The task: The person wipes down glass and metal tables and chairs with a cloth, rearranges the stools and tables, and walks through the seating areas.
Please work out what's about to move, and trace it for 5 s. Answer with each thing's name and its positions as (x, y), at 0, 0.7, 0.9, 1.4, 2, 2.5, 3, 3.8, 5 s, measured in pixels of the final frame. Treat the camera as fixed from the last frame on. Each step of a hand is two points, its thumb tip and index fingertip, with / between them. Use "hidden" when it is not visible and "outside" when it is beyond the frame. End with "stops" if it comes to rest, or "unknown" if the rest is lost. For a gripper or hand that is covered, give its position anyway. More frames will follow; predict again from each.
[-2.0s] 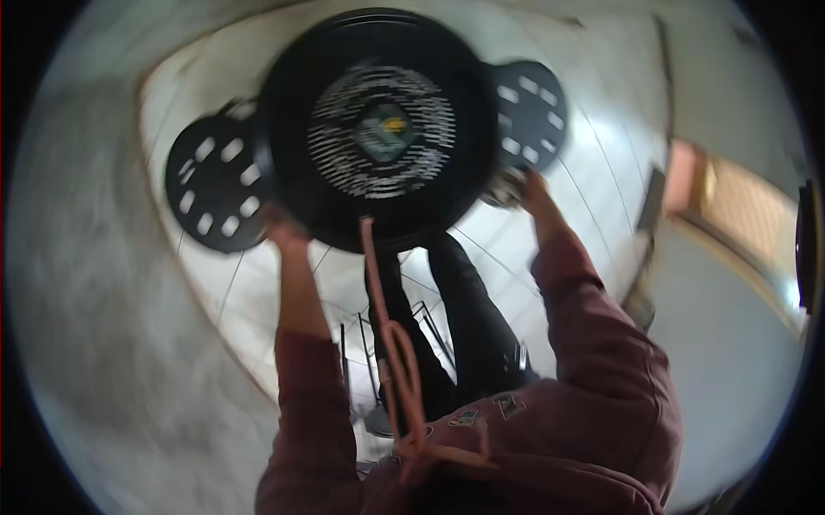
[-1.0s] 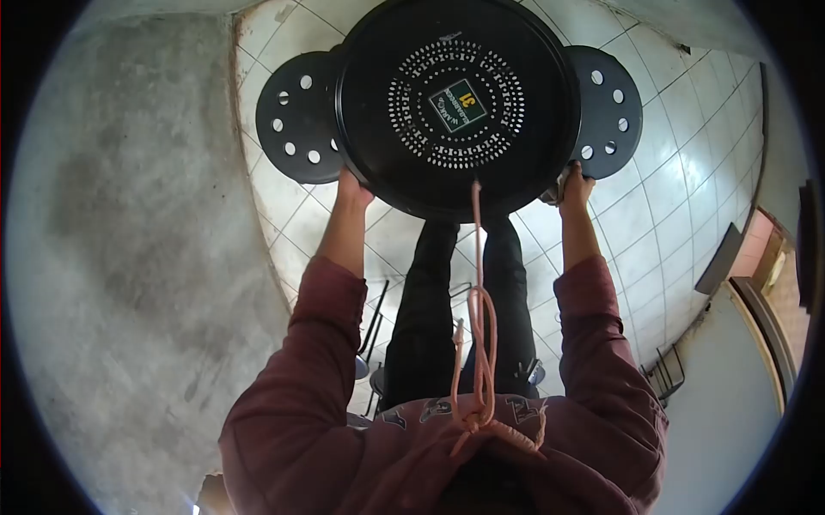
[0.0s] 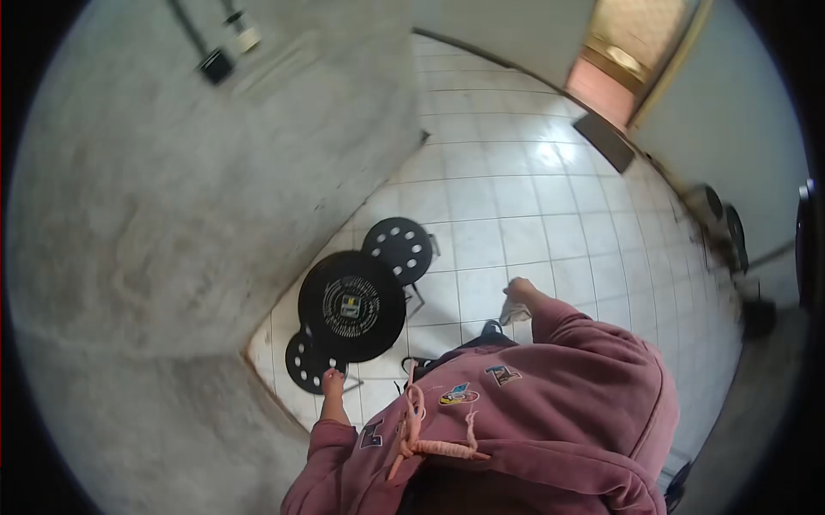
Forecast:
crumpled gray cloth: (514, 310) (538, 243) (475, 228) (482, 164) (479, 268) (621, 290) (650, 331) (647, 334) (657, 315)
left hand: (342, 372)/(340, 367) (526, 232)/(529, 231) (477, 217)/(474, 220) (483, 160)/(474, 158) (479, 267)/(474, 279) (623, 295)/(623, 303) (653, 333)/(652, 340) (652, 335)/(649, 343) (660, 316)/(658, 324)
right hand: (504, 292)/(509, 292) (581, 232)/(572, 237) (583, 246)/(577, 251) (580, 219)/(577, 222) outside (715, 73)/(721, 67) (784, 181)/(786, 172) (560, 237)/(558, 237) (569, 258)/(566, 262)

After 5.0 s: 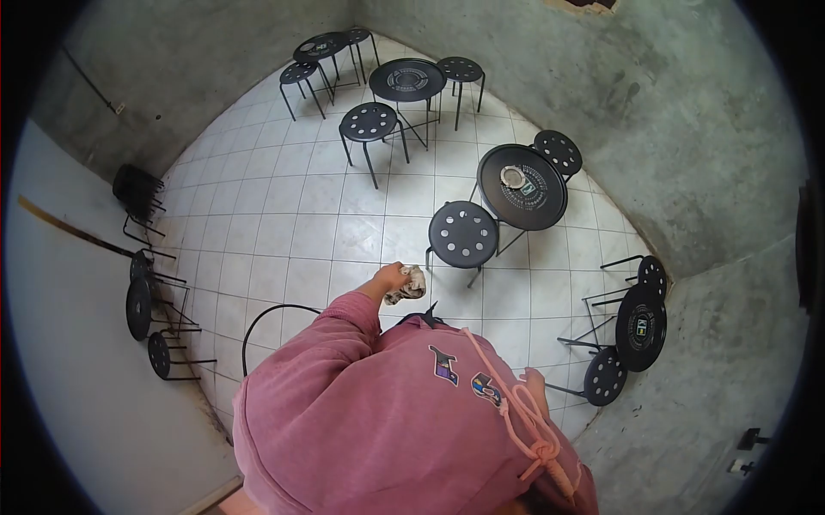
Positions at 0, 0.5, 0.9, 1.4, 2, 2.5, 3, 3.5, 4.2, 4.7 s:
crumpled gray cloth: (409, 283) (372, 374) (324, 405) (258, 425) (239, 411) (174, 342) (182, 367) (141, 293) (138, 234) (129, 210)
left hand: (409, 280)/(403, 271) (371, 372)/(362, 362) (318, 402)/(313, 399) (252, 422)/(251, 421) (238, 417)/(239, 417) (168, 344)/(170, 346) (175, 363)/(178, 366) (137, 291)/(139, 294) (136, 235)/(137, 237) (128, 205)/(130, 207)
right hand: (528, 372)/(524, 369) (514, 420)/(512, 416) (492, 385)/(491, 383) (343, 371)/(346, 367) (325, 333)/(328, 336) (251, 257)/(256, 257) (178, 249)/(183, 250) (191, 226)/(195, 229) (174, 180)/(177, 181) (164, 181)/(168, 183)

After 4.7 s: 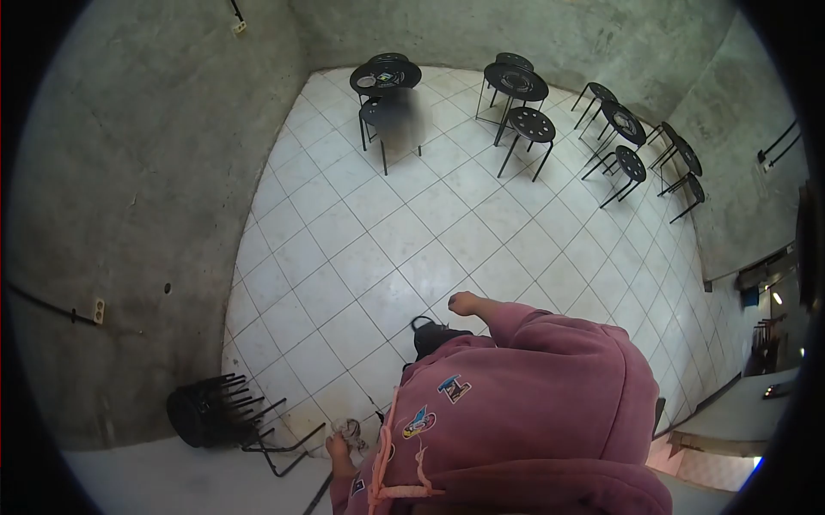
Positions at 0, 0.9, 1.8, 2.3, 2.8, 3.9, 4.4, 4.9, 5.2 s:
crumpled gray cloth: (351, 435) (286, 328) (267, 273) (261, 279) (259, 281) (314, 274) (396, 294) (443, 278) (528, 262)
left hand: (341, 432)/(340, 431) (280, 326)/(280, 327) (263, 266)/(261, 263) (259, 274)/(257, 269) (255, 281)/(253, 276) (315, 270)/(313, 261) (397, 292)/(395, 279) (452, 275)/(448, 263) (537, 261)/(534, 251)
right hand: (451, 308)/(451, 306) (381, 220)/(383, 223) (365, 298)/(370, 300) (369, 302)/(372, 305) (360, 291)/(365, 294) (424, 361)/(424, 361) (466, 420)/(463, 420) (490, 407)/(485, 408) (568, 391)/(563, 390)

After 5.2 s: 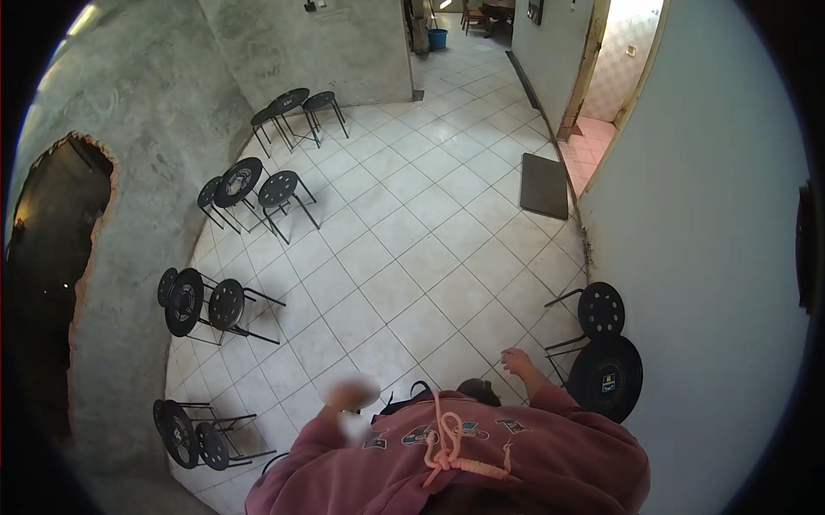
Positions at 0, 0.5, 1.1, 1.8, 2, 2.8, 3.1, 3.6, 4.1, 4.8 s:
crumpled gray cloth: (358, 397) (394, 292) (409, 210) (445, 124) (452, 114) (462, 58) (467, 61) (462, 58) (448, 31) (434, 42)
left hand: (358, 390)/(347, 386) (392, 286)/(380, 286) (408, 204)/(400, 207) (443, 119)/(437, 121) (450, 110)/(444, 113) (461, 55)/(457, 57) (467, 59)/(462, 60) (460, 55)/(456, 59) (447, 30)/(443, 31) (432, 41)/(429, 44)
right hand: (504, 356)/(502, 357) (549, 320)/(549, 324) (513, 182)/(512, 187) (549, 157)/(549, 160) (546, 124)/(547, 127) (537, 95)/(538, 97) (540, 81)/(541, 82) (504, 45)/(503, 47) (513, 54)/(515, 54) (452, 20)/(452, 22)

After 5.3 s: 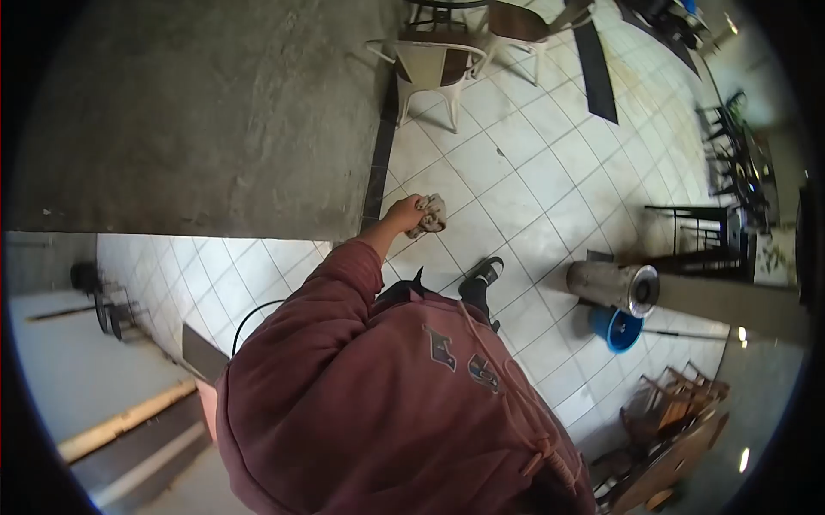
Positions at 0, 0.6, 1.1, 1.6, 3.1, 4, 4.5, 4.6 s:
crumpled gray cloth: (428, 215) (491, 199) (586, 69) (622, 36) outside outside outside outside
left hand: (424, 214)/(418, 204) (497, 200)/(479, 191) (588, 69)/(580, 64) (618, 33)/(613, 32) outside outside outside outside
right hand: (523, 382)/(522, 382) (655, 177)/(650, 177) (665, 179)/(662, 183) (676, 88)/(675, 91) outside outside outside outside

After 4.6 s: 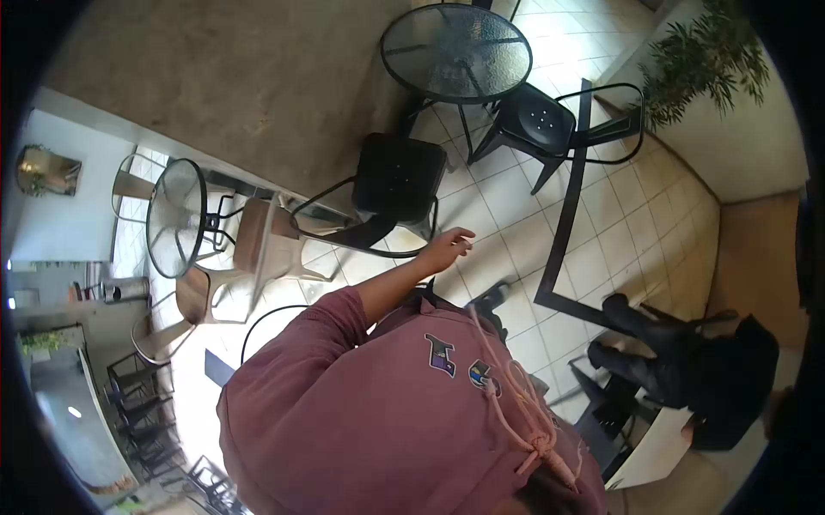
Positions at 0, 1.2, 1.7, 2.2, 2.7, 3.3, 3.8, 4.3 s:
crumpled gray cloth: (538, 386) hidden (676, 68) (637, 47) outside outside (628, 11) outside
left hand: (468, 245)/(472, 238) (646, 119)/(640, 117) (645, 110)/(640, 111) (613, 82)/(605, 82) (589, 9)/(580, 7) outside outside outside
right hand: (535, 383)/(529, 382) (690, 201)/(687, 204) (678, 68)/(673, 67) (638, 47)/(638, 50) outside outside (626, 11)/(627, 12) outside

